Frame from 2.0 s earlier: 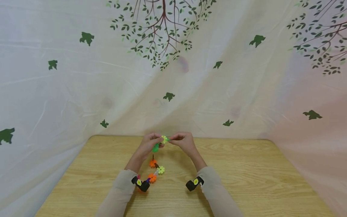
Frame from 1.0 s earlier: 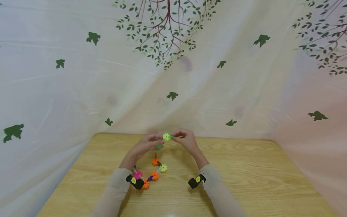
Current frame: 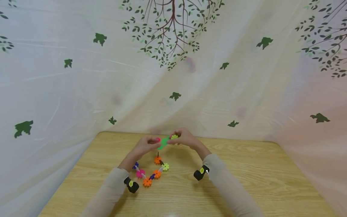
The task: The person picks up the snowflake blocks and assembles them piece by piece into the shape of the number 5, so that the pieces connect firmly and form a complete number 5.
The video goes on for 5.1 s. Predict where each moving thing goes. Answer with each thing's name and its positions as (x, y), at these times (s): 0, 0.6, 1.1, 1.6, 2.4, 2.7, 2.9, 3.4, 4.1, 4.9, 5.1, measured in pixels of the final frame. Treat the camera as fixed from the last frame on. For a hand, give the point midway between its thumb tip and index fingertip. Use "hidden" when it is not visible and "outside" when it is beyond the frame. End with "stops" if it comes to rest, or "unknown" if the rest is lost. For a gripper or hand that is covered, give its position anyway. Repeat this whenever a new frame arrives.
multicolored snowflake block chain: (159, 164) (160, 164) (159, 166) (160, 165) (162, 164) (162, 164) (163, 164) (165, 163) stops
left hand: (161, 143) (161, 154) (162, 154) (166, 153) (169, 153) (169, 153) stops
right hand: (169, 141) (169, 145) (171, 149) stops

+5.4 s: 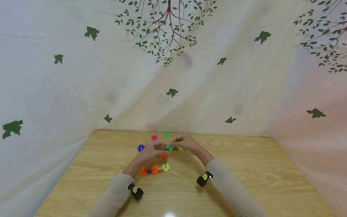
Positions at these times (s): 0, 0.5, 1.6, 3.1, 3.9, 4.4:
multicolored snowflake block chain: (164, 162) (162, 161) (159, 159) (149, 155) (149, 157) (151, 157)
green snowflake block: hidden hidden hidden (157, 144) (163, 148) (171, 142)
left hand: (169, 149) (169, 146) (165, 141) (154, 134) (157, 135) (161, 136)
right hand: (170, 145) (169, 144) (171, 139) (158, 145) (164, 148) (171, 141)

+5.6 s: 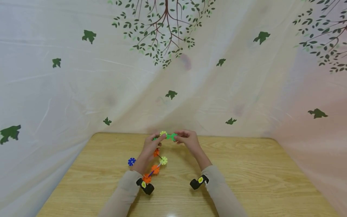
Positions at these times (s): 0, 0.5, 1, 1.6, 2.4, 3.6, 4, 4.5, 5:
multicolored snowflake block chain: (159, 158) (159, 158) (159, 157) (153, 158) (143, 160) (144, 159) (145, 159) (148, 159) (149, 157)
green snowflake block: (168, 136) (167, 135) (167, 135) (164, 135) hidden hidden hidden (158, 137) (159, 135)
green snowflake block: (173, 137) (172, 138) (171, 137) (168, 138) (160, 139) (161, 139) (161, 139) (163, 138) (164, 136)
green snowflake block: (166, 137) (166, 137) (166, 137) (166, 137) (166, 137) (168, 140) (170, 145) (172, 146) (171, 138)
left hand: (166, 135) (166, 135) (165, 134) (161, 133) (152, 135) (152, 135) (153, 134) (156, 134) (156, 132)
right hand: (175, 135) (174, 136) (174, 135) (172, 136) (169, 140) (168, 141) (171, 145) (173, 144) (173, 139)

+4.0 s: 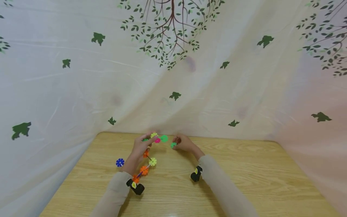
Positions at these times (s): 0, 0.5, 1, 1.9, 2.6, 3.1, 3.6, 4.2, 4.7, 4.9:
multicolored snowflake block chain: (149, 159) (151, 158) (153, 157) (155, 156) (155, 156) (155, 157) (153, 157) (147, 156) (143, 158) (142, 158)
green snowflake block: hidden (162, 137) (163, 135) (163, 134) (163, 134) (163, 134) (162, 134) (156, 134) (152, 135) (152, 135)
green snowflake block: (164, 139) (167, 139) (167, 137) (168, 134) (168, 134) (168, 135) (166, 135) (161, 135) (157, 136) (157, 136)
green snowflake block: (173, 145) (175, 146) (174, 139) (172, 137) (172, 138) (172, 139) (170, 139) (164, 140) (162, 141) (161, 141)
left hand: (157, 134) (159, 134) (160, 133) (159, 131) (160, 132) (160, 133) (158, 132) (152, 132) (148, 133) (148, 133)
right hand: (174, 145) (176, 144) (176, 139) (174, 138) (173, 139) (172, 139) (170, 140) (168, 144) (163, 145) (162, 143)

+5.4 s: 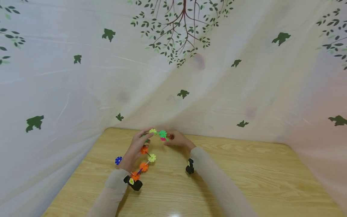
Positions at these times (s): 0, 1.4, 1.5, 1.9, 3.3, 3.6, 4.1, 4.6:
multicolored snowflake block chain: (147, 154) (156, 154) (156, 154) (158, 154) stops
green snowflake block: (158, 133) (167, 133) (168, 133) (170, 133) stops
green snowflake block: (163, 134) (172, 134) (173, 135) (175, 135) stops
green snowflake block: (167, 139) (175, 140) (176, 140) (179, 141) stops
pink snowflake block: (163, 139) (181, 147) (182, 146) stops
left hand: (154, 130) (163, 130) (163, 130) (166, 131) (168, 130) (168, 132) (169, 133) (168, 135)
right hand: (165, 141) (181, 145) (182, 145) stops

